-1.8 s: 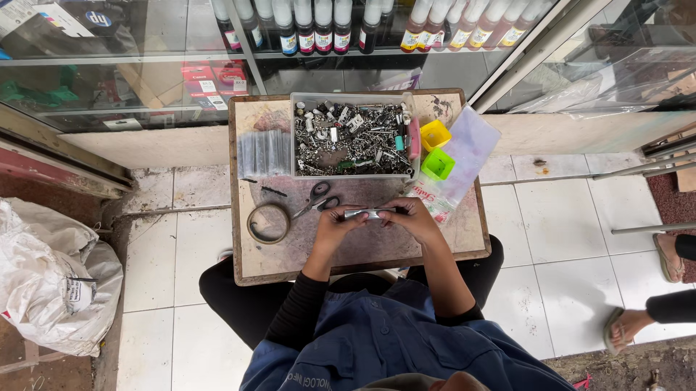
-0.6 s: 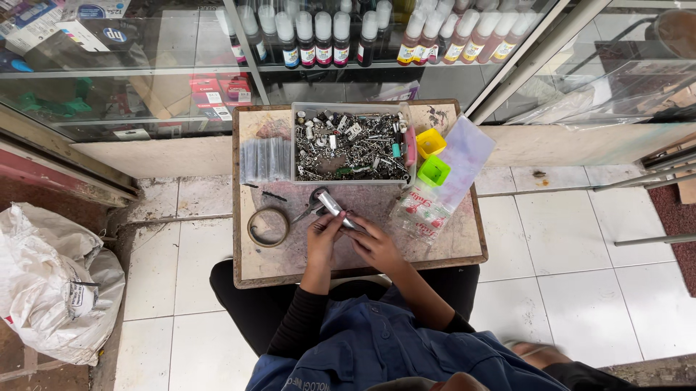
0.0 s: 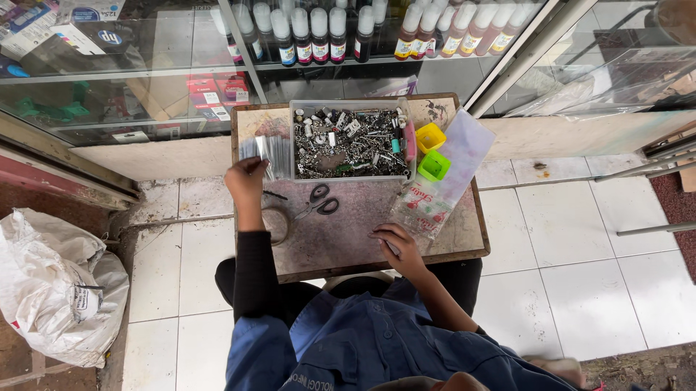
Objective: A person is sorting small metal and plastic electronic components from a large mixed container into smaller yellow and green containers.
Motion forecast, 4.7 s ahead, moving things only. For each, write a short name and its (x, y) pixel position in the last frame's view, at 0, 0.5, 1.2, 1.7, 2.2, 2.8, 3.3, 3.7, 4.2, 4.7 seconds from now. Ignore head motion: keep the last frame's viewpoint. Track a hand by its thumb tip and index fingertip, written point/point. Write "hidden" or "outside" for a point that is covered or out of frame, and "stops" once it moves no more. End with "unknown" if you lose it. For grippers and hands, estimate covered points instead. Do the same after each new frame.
left hand: (266, 161)/(260, 159) (263, 154)/(258, 150) (272, 151)/(253, 136) (287, 157)/(255, 136) (288, 157)/(253, 134) (287, 157)/(256, 132) (280, 196)/(254, 178) (296, 252)/(286, 239) (300, 245)/(298, 234) (301, 245)/(301, 235)
right hand: (381, 239)/(370, 236) (382, 237)/(372, 235) (377, 237)/(368, 235) (372, 236)/(365, 234) (371, 237)/(364, 237) (395, 240)/(386, 238) (421, 230)/(420, 219) (415, 228)/(418, 227) stops

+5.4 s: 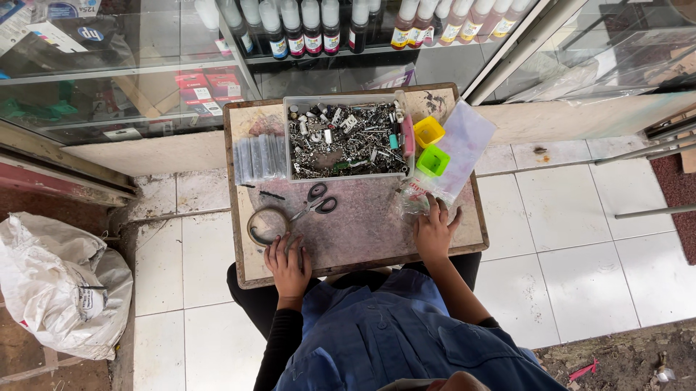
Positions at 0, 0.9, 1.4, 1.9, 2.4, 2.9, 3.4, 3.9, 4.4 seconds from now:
empty clear plastic bag: hidden hidden hidden (379, 251) (347, 237) (344, 221) (358, 217) (357, 221) hidden
left hand: (301, 248)/(301, 237) (301, 248)/(301, 238) (302, 249)/(301, 241) (374, 277)/(356, 231) (346, 257)/(345, 267) (352, 239)/(343, 226) (318, 247)/(319, 240) (311, 248)/(310, 239) (320, 264)/(318, 255)
right hand: (422, 215)/(422, 225) (417, 209)/(423, 208) (413, 209)/(416, 211) (385, 231)/(379, 228) (374, 235)/(371, 216) (361, 242)/(365, 237) (373, 242)/(379, 233) (379, 197)/(381, 193) (351, 159)/(359, 144)

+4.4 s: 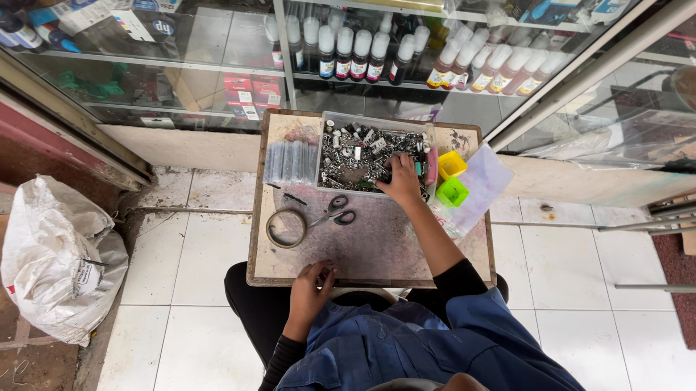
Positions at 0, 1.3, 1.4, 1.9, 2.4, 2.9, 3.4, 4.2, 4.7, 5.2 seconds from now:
handful of small metal components: hidden hidden hidden hidden hidden hidden hidden (380, 177) (371, 192) (362, 187)
left hand: (334, 272)/(333, 264) (339, 269)/(342, 261) (337, 268)/(339, 260) (335, 268)/(336, 261) (332, 269)/(333, 261) (326, 274)/(327, 266) (331, 273)/(333, 265) (326, 221)/(329, 219) (369, 187)/(369, 193) (353, 183)/(356, 184)
right hand: (377, 179)/(388, 166) (423, 152)/(431, 144) (424, 148)/(419, 162) (409, 164)/(408, 152) (387, 170)/(387, 157) (342, 176)/(343, 175) (345, 176)/(343, 178) (371, 166)/(370, 167) (369, 181)/(367, 178) (375, 180)/(375, 179)

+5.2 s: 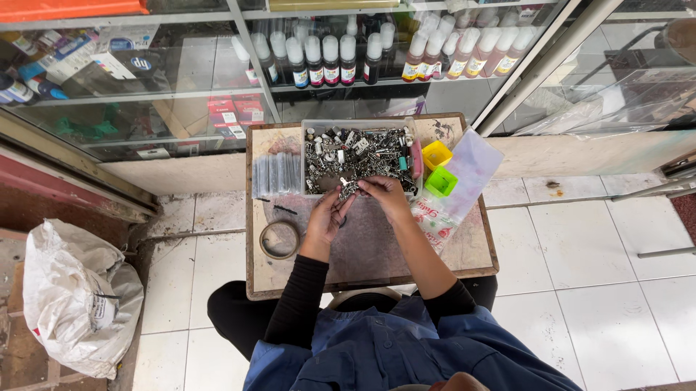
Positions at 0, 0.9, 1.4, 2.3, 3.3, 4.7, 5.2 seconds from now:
empty clear plastic bag: hidden hidden (367, 249) (366, 254) (422, 226) (430, 241) (434, 238)
handful of small metal components: (348, 190) (342, 187) (332, 200) (305, 217) (313, 227) (318, 233) (318, 236)
left hand: (339, 188)/(342, 187) (337, 179)/(341, 179) (325, 192)/(331, 190) (295, 214)/(304, 208) (303, 226)/(309, 221) (308, 231)/(318, 224) (308, 234)/(318, 226)
right hand: (359, 182)/(359, 180) (384, 170)/(375, 161) (377, 241)/(379, 230) (365, 286)/(370, 255) (443, 250)/(435, 230) (434, 208)/(430, 199) (443, 197)/(449, 194)

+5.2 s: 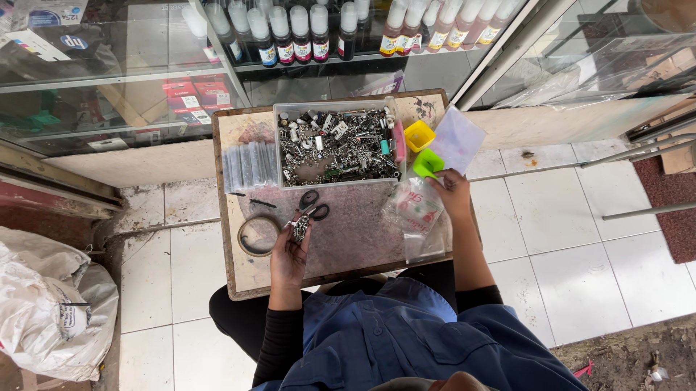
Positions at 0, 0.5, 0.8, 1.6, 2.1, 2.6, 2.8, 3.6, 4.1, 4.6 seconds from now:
empty clear plastic bag: (420, 223) (413, 200) (421, 200) (436, 193) (433, 227) stops
handful of small metal components: (300, 228) (299, 227) (294, 229) (293, 231) (293, 231) (305, 236) (308, 237) (331, 229) stops
small green container: (427, 164) (429, 147) (466, 153) (474, 149) (378, 203) (345, 220) stops
left hand: (289, 227)/(299, 217) (288, 227)/(297, 216) (283, 229)/(293, 221) (283, 231)/(294, 221) (283, 232)/(291, 225) (299, 232)/(302, 226) (302, 233)/(306, 225) (327, 219)/(332, 217) stops
right hand: (427, 179)/(433, 176) (434, 159)/(435, 156) (456, 164)/(459, 162) (479, 161)/(474, 160) (384, 222)/(385, 219) (360, 217)/(343, 202) (356, 218)/(336, 204) (335, 224)/(332, 217) (336, 216)/(337, 218) (332, 223)/(332, 221)

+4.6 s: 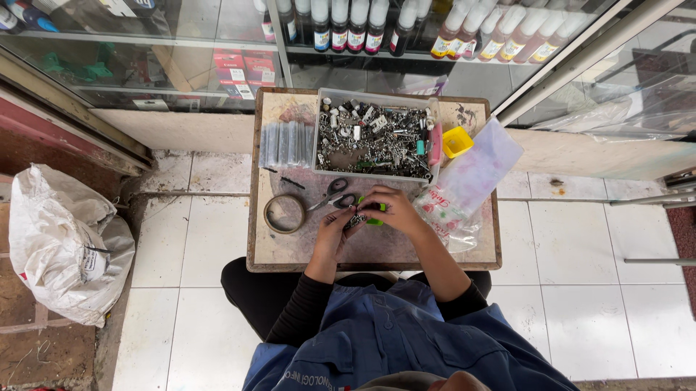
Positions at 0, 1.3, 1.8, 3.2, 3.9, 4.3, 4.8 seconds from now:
handful of small metal components: (355, 219) (341, 211) (351, 218) (347, 210) stops
left hand: (354, 208)/(358, 209) (335, 201)/(343, 198) (348, 204)/(355, 204) (340, 201)/(348, 199) (336, 202)/(344, 197) (339, 203)/(347, 199) (342, 203)/(349, 201)
right hand: (358, 210)/(359, 207) (362, 207)/(360, 200) (357, 208)/(355, 201) (359, 203)/(357, 199) (398, 186)/(369, 186) (362, 208)/(358, 198) (358, 208)/(357, 201)

